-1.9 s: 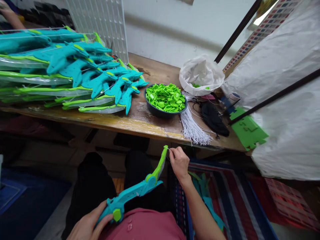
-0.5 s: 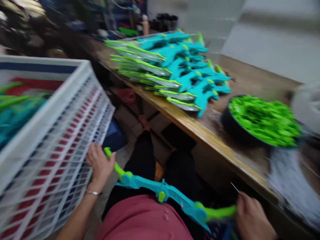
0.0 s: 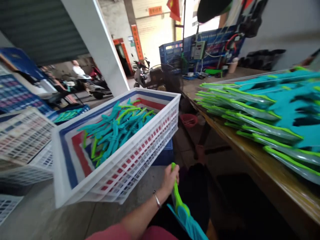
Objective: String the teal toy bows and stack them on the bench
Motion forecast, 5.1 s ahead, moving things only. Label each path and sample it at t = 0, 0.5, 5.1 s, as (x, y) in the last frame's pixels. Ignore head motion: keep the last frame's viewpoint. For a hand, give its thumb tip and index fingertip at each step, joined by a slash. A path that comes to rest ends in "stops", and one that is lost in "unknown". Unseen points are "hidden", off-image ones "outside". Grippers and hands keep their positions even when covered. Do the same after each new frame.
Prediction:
teal and green toy bow: (191, 225) outside hidden
white bowstring: outside (219, 215) hidden
left hand: (178, 163)/(177, 171) (199, 191)/(211, 209) unknown

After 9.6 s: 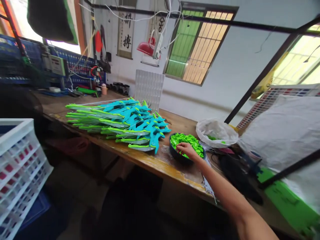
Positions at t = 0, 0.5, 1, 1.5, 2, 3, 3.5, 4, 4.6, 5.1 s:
teal and green toy bow: hidden (122, 160) (119, 183) (134, 175) (128, 184) (127, 187) (138, 189) (135, 183) (125, 182) (124, 196)
small green plastic cap: hidden hidden hidden (143, 172) (133, 187) (128, 195) (137, 198) (134, 189) (128, 190) hidden
right hand: (173, 148)/(174, 149) (173, 142)/(175, 141) (183, 136)/(181, 139) (144, 179)/(143, 179) (140, 188)/(133, 185) (133, 194)/(138, 170) (139, 206)/(138, 190) (169, 181)/(165, 178) (183, 147)/(184, 147) (185, 145)/(187, 144)

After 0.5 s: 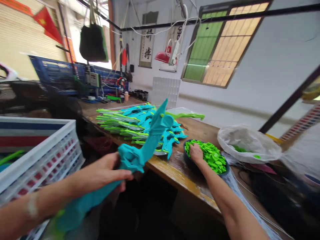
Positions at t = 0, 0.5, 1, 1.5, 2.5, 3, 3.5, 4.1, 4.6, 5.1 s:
teal and green toy bow: (131, 160) (129, 182) (142, 177) (136, 184) (134, 186) (144, 191) (143, 185) (134, 182) (133, 195) (133, 191)
small green plastic cap: hidden hidden (150, 175) (140, 187) (134, 195) (143, 200) (142, 191) (137, 190) hidden hidden
left hand: (136, 174)/(133, 170) (135, 188)/(132, 186) (144, 181)/(147, 177) (141, 190)/(145, 184) (135, 194)/(144, 191) (143, 201)/(150, 199) (143, 189)/(144, 199) (131, 193)/(131, 172) (136, 206)/(134, 201) (137, 196)/(136, 189)
right hand: (188, 148)/(190, 148) (198, 143)/(197, 146) (151, 182)/(150, 182) (146, 190)/(140, 186) (138, 194)/(145, 172) (143, 208)/(144, 192) (178, 190)/(176, 187) (199, 155)/(200, 156) (201, 153)/(204, 153) (148, 196)/(150, 190)

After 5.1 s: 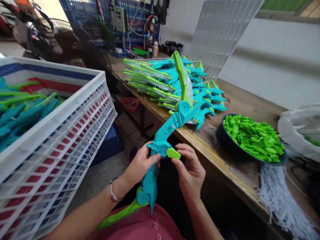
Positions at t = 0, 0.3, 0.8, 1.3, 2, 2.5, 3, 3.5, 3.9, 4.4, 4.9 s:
teal and green toy bow: (158, 149) (159, 153) (160, 158) (158, 158) (160, 159) (160, 168) (157, 172) (151, 177) (159, 184) (141, 195) (136, 196)
small green plastic cap: (174, 154) (166, 157) (165, 164) (160, 163) (163, 165) (162, 174) (158, 177) (152, 179) (160, 184) (140, 199) (136, 200)
white bowstring: hidden hidden hidden hidden hidden hidden hidden (275, 210) (154, 202) (176, 182) (193, 184)
left hand: (162, 154)/(160, 148) (163, 159)/(162, 153) (164, 163)/(161, 158) (160, 164)/(158, 161) (163, 166)/(159, 161) (165, 174)/(162, 170) (157, 182)/(157, 173) (149, 191)/(154, 179) (155, 198)/(160, 191) (135, 210)/(143, 199) (132, 204)/(135, 196)
right hand: (174, 158)/(177, 153) (168, 160)/(170, 155) (168, 165)/(168, 154) (163, 163)/(163, 158) (161, 171)/(160, 161) (159, 180)/(158, 170) (261, 190)/(259, 191) (282, 196)/(275, 196) (148, 215)/(149, 214) (204, 168)/(201, 168) (205, 169)/(203, 169)

